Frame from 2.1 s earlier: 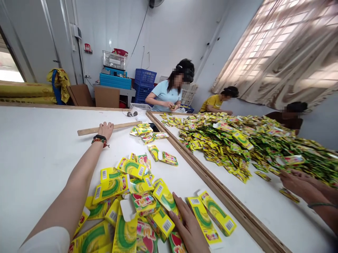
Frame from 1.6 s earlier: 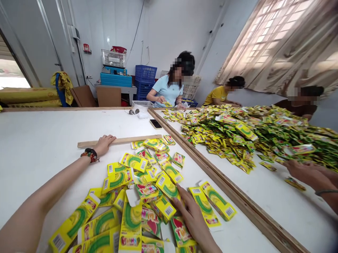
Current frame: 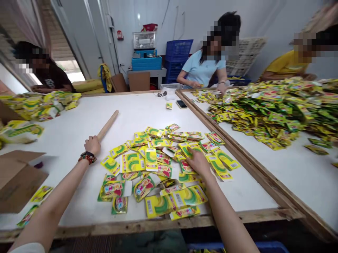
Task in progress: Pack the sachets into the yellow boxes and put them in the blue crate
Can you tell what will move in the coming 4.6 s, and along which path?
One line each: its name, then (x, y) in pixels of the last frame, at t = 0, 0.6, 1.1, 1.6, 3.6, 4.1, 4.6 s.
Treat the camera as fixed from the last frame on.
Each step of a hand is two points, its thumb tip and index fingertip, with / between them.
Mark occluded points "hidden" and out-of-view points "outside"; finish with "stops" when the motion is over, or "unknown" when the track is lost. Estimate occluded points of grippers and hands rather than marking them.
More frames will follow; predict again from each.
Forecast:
wooden stick: (103, 132) (87, 157) stops
yellow box: (185, 212) (180, 222) (151, 194) (169, 206) hidden hidden hidden
yellow box: (113, 188) (113, 188) (113, 188) (113, 188) (170, 229) (178, 241) (174, 231)
left hand: (98, 141)/(99, 138) (183, 247)/(182, 212) (161, 213)/(144, 192) (177, 228)/(162, 202) (182, 238)/(165, 209) (184, 246)/(177, 231) (186, 244)/(172, 208)
right hand: (185, 156)/(187, 148) (181, 234)/(179, 220) (168, 211)/(163, 195) (174, 216)/(167, 206) outside (174, 235)/(172, 210) (176, 227)/(171, 213)

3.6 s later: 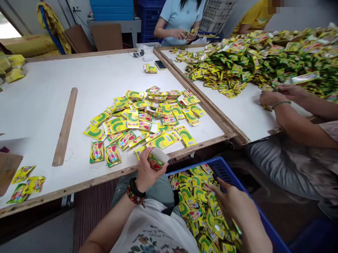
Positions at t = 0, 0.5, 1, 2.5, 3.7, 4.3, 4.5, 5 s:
yellow box: (157, 160) (163, 164) (159, 161) hidden hidden hidden hidden hidden
yellow box: (127, 139) (127, 139) (127, 139) (149, 155) (150, 157) (147, 161) (151, 159) hidden
left hand: (165, 163)/(151, 149) (167, 168)/(162, 159) (169, 167)/(157, 150) (158, 161)/(143, 143) (156, 161)/(149, 147) (156, 161)/(153, 152) (159, 165)/(155, 152) (132, 143)/(127, 135)
right hand: (207, 180)/(211, 179) (160, 160)/(157, 148) (161, 157)/(156, 150) (156, 155)/(150, 153) (146, 160)/(143, 147) (146, 161)/(138, 152) (147, 166)/(138, 156) (163, 166)/(158, 158)

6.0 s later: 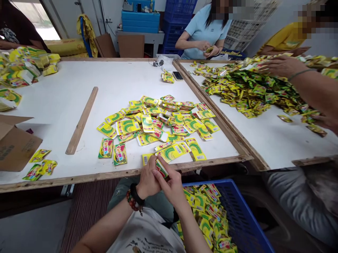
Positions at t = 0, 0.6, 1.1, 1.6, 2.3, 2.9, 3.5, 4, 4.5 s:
yellow box: (120, 154) (121, 158) (144, 160) (162, 162) (161, 166) (154, 165) (157, 169) (186, 192) hidden
yellow box: (106, 148) (106, 148) (106, 148) (106, 148) (106, 148) (106, 148) (106, 148) (106, 148) (120, 154)
left hand: (164, 173)/(159, 159) (127, 151)/(120, 148) (153, 161)/(142, 154) (167, 168)/(158, 150) (167, 170)/(160, 153) (168, 177)/(164, 158) (168, 174)/(167, 159) (151, 165)/(141, 146) (126, 160)/(117, 150)
right hand: (155, 170)/(156, 155) (186, 179)/(185, 170) (154, 158)/(149, 149) (166, 155)/(158, 157) (160, 161)/(156, 152) (155, 165)/(152, 154) (158, 166)/(154, 158) (188, 180)/(186, 171) (144, 169)/(140, 160)

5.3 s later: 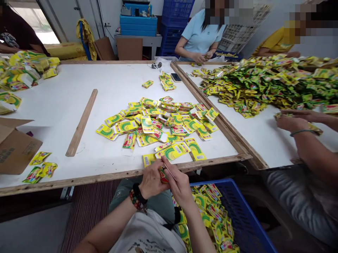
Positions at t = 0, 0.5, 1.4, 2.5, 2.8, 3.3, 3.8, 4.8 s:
yellow box: hidden hidden (116, 124) (159, 168) (162, 173) (159, 168) hidden hidden
yellow box: (129, 141) (129, 141) (129, 141) (129, 141) (129, 141) (129, 141) (132, 143) (158, 168)
left hand: (171, 179)/(165, 163) (172, 178)/(165, 160) (127, 132)/(125, 125) (168, 176)/(159, 157) (169, 179)/(162, 159) (167, 177)/(163, 162) (127, 144)/(139, 136) (162, 174)/(158, 161)
right hand: (165, 171)/(161, 157) (166, 164)/(161, 156) (178, 174)/(174, 165) (159, 170)/(157, 161) (161, 166)/(160, 158) (157, 172)/(154, 159) (176, 176)/(173, 167) (160, 168)/(154, 156)

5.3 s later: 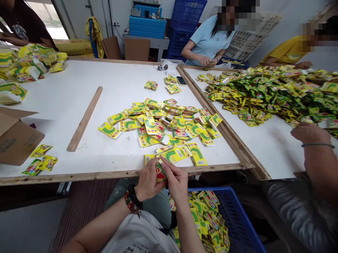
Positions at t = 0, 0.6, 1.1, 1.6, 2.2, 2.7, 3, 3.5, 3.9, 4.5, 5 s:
yellow box: (175, 155) (174, 156) (163, 169) (158, 162) (160, 169) (159, 168) hidden hidden hidden hidden hidden
yellow box: hidden hidden (173, 157) (173, 157) (173, 157) (173, 157) (173, 157) (160, 161) (165, 171) (164, 171) (193, 197)
left hand: (165, 178)/(160, 158) (169, 153)/(168, 145) (153, 166)/(162, 168) (162, 169)/(154, 150) (163, 175)/(159, 157) (165, 178)/(160, 157) (172, 166)/(172, 152) (167, 166)/(152, 144) (165, 178)/(161, 166) (166, 177)/(162, 160) (169, 172)/(168, 156)
right hand: (163, 164)/(159, 157) (192, 188)/(194, 180) (169, 166)/(164, 156) (163, 173)/(161, 164) (159, 167)/(157, 159) (157, 170)/(154, 159) (197, 187)/(192, 178) (158, 176)/(161, 162) (171, 168)/(163, 164) (164, 166)/(161, 159) (190, 185)/(190, 177)

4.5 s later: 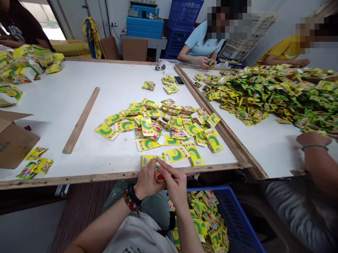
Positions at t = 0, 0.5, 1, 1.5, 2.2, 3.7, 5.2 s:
yellow box: (160, 172) (189, 198) hidden hidden hidden hidden hidden
yellow box: (148, 161) (148, 161) (153, 163) (157, 165) (163, 173) hidden hidden
yellow box: (147, 126) (147, 126) (147, 126) (147, 126) (147, 126) (147, 125) (162, 166)
left hand: (163, 178)/(159, 161) (166, 173)/(165, 156) (158, 169)/(153, 159) (164, 176)/(159, 163) (165, 179)/(159, 161) (145, 127)/(149, 128) (163, 172)/(155, 154)
right hand: (160, 167)/(157, 160) (187, 186)/(187, 178) (158, 160)/(159, 153) (166, 162)/(162, 161) (160, 171)/(156, 162) (198, 195)/(200, 181) (164, 165)/(160, 157)

